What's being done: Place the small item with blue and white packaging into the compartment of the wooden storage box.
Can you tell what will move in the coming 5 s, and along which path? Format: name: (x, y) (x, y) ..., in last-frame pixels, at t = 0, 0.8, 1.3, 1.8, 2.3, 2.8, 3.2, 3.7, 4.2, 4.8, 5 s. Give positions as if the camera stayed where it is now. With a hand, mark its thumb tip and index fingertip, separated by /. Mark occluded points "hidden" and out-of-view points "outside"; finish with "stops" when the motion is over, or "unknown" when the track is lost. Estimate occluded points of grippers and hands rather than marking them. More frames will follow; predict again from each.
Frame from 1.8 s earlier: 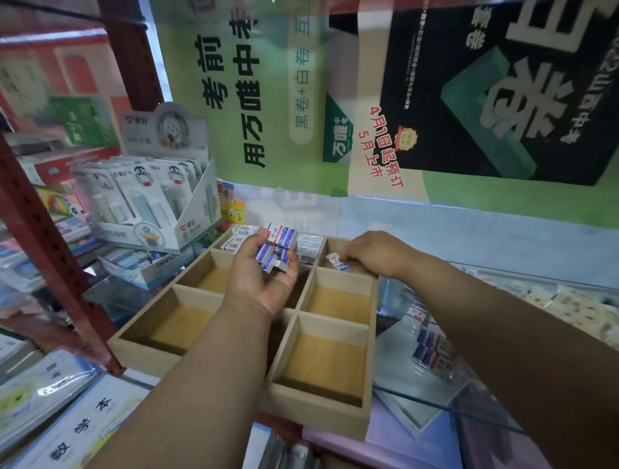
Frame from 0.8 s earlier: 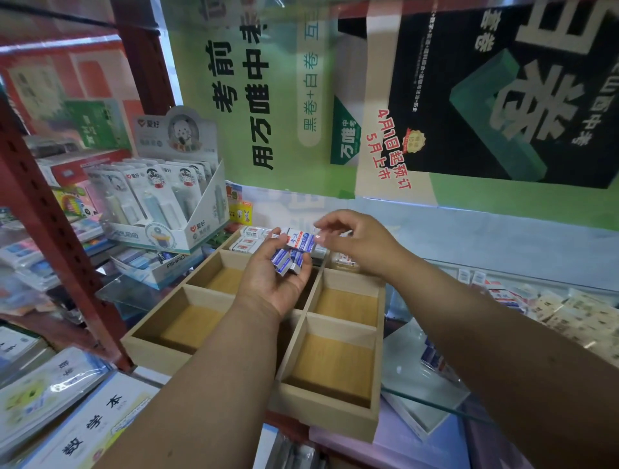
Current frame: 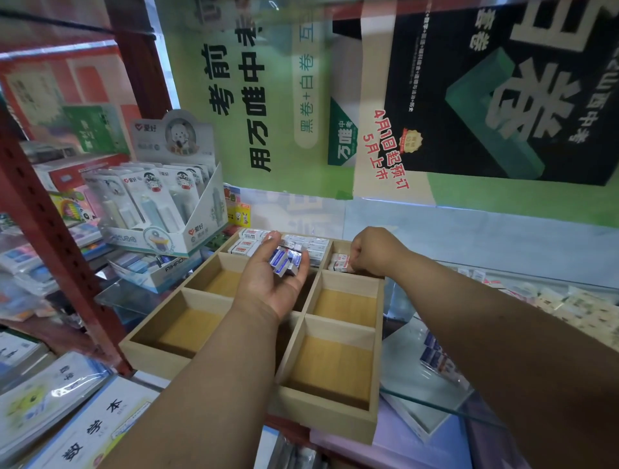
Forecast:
blue and white eraser: hidden (302, 233) (312, 226) (342, 255) hidden hidden hidden hidden hidden hidden hidden
blue and white eraser: hidden hidden hidden (299, 258) (304, 260) (298, 256) (320, 256) (340, 256) (343, 256) stops
blue and white eraser: hidden hidden hidden hidden hidden hidden hidden (300, 259) (303, 252) (371, 271) (371, 269)
blue and white eraser: (278, 258) (288, 260) (293, 260) (285, 257) (284, 264) (275, 261) (276, 260) (284, 261) (284, 260) stops
blue and white eraser: (283, 267) (291, 270) (297, 269) (289, 267) (288, 274) stops
left hand: (286, 231)/(288, 232) (299, 235)/(300, 233) (304, 234)/(309, 236) (294, 234)/(297, 237) (299, 247)/(302, 239) (292, 244)/(290, 231) (289, 239)/(290, 240) (296, 242)/(299, 236) (300, 238)/(312, 236) (292, 235)/(301, 240) (286, 233)/(295, 243)
right hand: (353, 267)/(358, 268) (312, 229)/(307, 222) (316, 238)/(313, 213) (344, 230)/(340, 253) (339, 230)/(332, 270) (305, 252)/(306, 254) (353, 241)/(356, 241) (354, 256)/(359, 254) (306, 266)/(293, 239) (365, 258)/(375, 264) (366, 233)/(377, 253)

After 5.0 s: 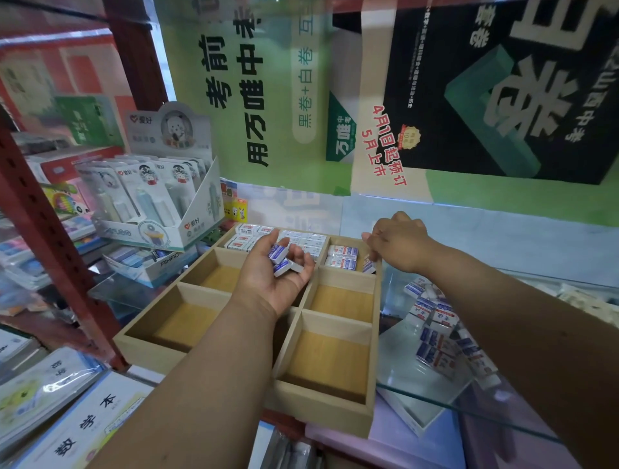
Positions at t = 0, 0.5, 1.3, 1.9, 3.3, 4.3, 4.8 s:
blue and white eraser: (278, 253) (275, 252) (297, 242) hidden hidden hidden hidden
blue and white eraser: (282, 267) (283, 267) (293, 261) (297, 254) (292, 263) (360, 240) (365, 258)
left hand: (284, 228)/(293, 238) (266, 231)/(291, 240) (278, 220)/(302, 231) (297, 251)/(290, 235) (283, 252)/(294, 233) (289, 236)/(300, 237) (291, 236)/(302, 239)
right hand: (364, 229)/(375, 249) (361, 238)/(366, 258) (298, 246)/(298, 237) (354, 263)/(353, 263) (344, 242)/(349, 259) (359, 237)/(363, 227) (359, 253)/(373, 263)

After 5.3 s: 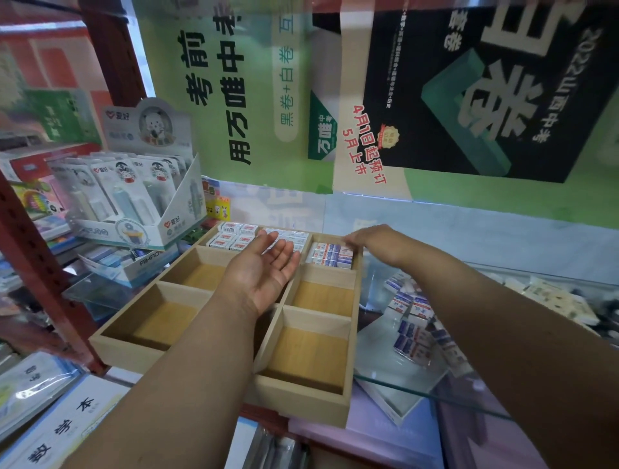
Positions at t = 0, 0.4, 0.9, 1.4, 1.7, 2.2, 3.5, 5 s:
blue and white eraser: hidden hidden hidden hidden hidden (443, 331) (329, 245) hidden
blue and white eraser: hidden hidden hidden (406, 326) (412, 332) (377, 347) (282, 259) (333, 251)
blue and white eraser: hidden hidden hidden hidden hidden (402, 360) (300, 274) (307, 271)
blue and white eraser: hidden hidden hidden hidden (407, 347) (391, 382) (284, 286) (294, 290)
left hand: (270, 227)/(283, 234) (296, 232)/(303, 232) (389, 277)/(400, 276) (411, 332)/(430, 340) (387, 309)/(446, 315) (369, 312)/(408, 327) (274, 246)/(313, 253) (307, 261)/(322, 249)
right hand: (346, 237)/(346, 243) (401, 310)/(405, 297) (392, 353)/(408, 343) (405, 343)/(402, 313) (399, 371)/(392, 324) (447, 338)/(432, 316) (342, 245)/(337, 259) (336, 253)/(336, 255)

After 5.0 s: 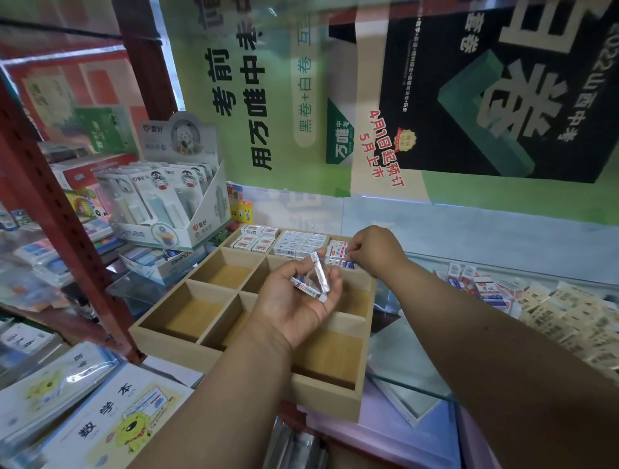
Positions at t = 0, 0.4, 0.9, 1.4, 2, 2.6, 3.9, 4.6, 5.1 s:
blue and white eraser: (320, 272) (309, 289) (347, 245) (344, 254) hidden hidden hidden hidden hidden
blue and white eraser: (308, 289) (294, 284) (297, 281) (292, 270) (295, 265) (322, 261) (361, 253) hidden hidden
blue and white eraser: hidden hidden hidden hidden hidden hidden hidden (481, 284) (439, 351)
left hand: (319, 262)/(334, 251) (311, 261)/(326, 251) (279, 254)/(306, 256) (282, 251)/(294, 254) (295, 258)/(302, 250) (319, 258)/(326, 250) (301, 247)/(316, 253) (417, 269)/(435, 282) (419, 313)/(460, 326)
right hand: (350, 254)/(350, 256) (303, 278)/(300, 263) (358, 236)/(356, 238) (343, 251)/(350, 251) (357, 247)/(349, 253) (328, 248)/(314, 235) (371, 256)/(359, 238) (477, 291)/(489, 274) (495, 367)/(458, 300)

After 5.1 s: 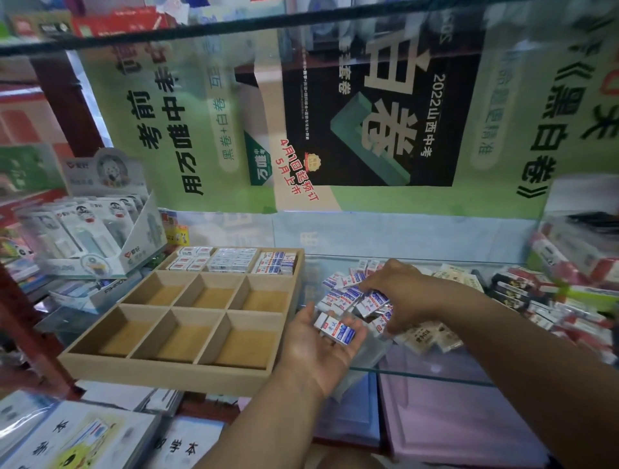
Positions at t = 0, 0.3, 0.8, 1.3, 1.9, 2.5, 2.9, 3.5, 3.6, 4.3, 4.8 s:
blue and white eraser: hidden hidden hidden (349, 298) (310, 267) (226, 268) (141, 282) (138, 285) (136, 285) (108, 288) (108, 288)
blue and white eraser: hidden hidden hidden hidden hidden (186, 303) (98, 307) (96, 286) (95, 277) (134, 265) (158, 287)
blue and white eraser: hidden hidden hidden hidden hidden hidden hidden hidden hidden (113, 292) (96, 293)
blue and white eraser: hidden hidden hidden hidden hidden hidden hidden (88, 300) (93, 291) (105, 297) (88, 302)
blue and white eraser: (335, 329) (334, 335) (331, 336) (331, 346) (317, 322) (186, 322) (96, 326) (89, 308) (88, 305) (104, 307) (87, 310)
left hand: (320, 301)/(348, 307) (320, 308)/(347, 314) (320, 307)/(345, 316) (323, 305)/(334, 311) (294, 283)/(318, 284) (180, 280)/(187, 282) (84, 288)/(94, 286) (90, 279)/(97, 268) (90, 271)/(101, 261) (100, 269)/(116, 266) (85, 285)/(102, 269)
right hand: (383, 336)/(358, 288) (378, 327)/(358, 296) (363, 312)/(354, 291) (360, 306)/(339, 291) (319, 283)/(314, 272) (246, 275)/(247, 266) (176, 279)/(176, 277) (171, 284)/(180, 284) (166, 280)/(173, 283) (141, 271)/(140, 264) (167, 284)/(173, 283)

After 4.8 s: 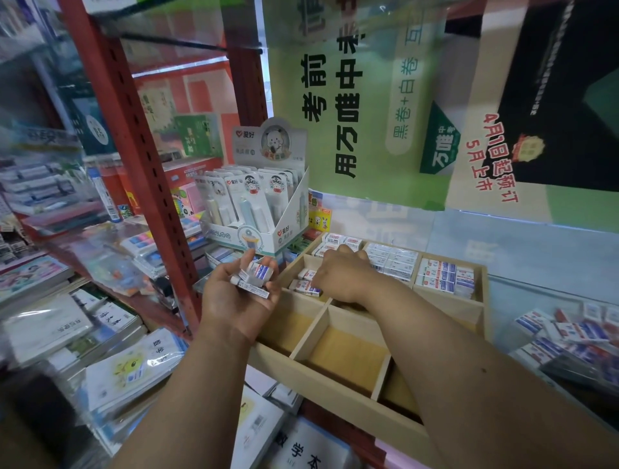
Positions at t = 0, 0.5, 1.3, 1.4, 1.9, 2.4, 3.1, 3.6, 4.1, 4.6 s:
blue and white eraser: (259, 272) (259, 275) (293, 259) (307, 261) (307, 278) (312, 278) (312, 278) (312, 278) (312, 278) hidden
blue and white eraser: (251, 279) (248, 277) (257, 266) (256, 269) (253, 269) (257, 265) (291, 261) (332, 284) (325, 290) (325, 290)
blue and white eraser: (250, 287) (254, 291) (258, 288) (255, 288) (252, 286) (256, 289) (273, 295) (268, 287) (268, 276) (280, 257)
left hand: (252, 262)/(264, 245) (240, 250)/(272, 252) (254, 258)/(270, 245) (251, 260)/(264, 248) (246, 258)/(261, 247) (261, 263)/(274, 254) (288, 255)/(294, 258) (267, 243)/(285, 255) (259, 267)/(269, 252) (277, 254)/(281, 262)
right hand: (320, 275)/(322, 274) (296, 267)/(291, 264) (298, 263)/(304, 256) (312, 264)/(317, 259) (302, 269)/(310, 287) (299, 248)/(293, 264) (291, 251)/(289, 235) (345, 265)/(349, 269) (317, 252)/(339, 265) (283, 278)/(288, 254)

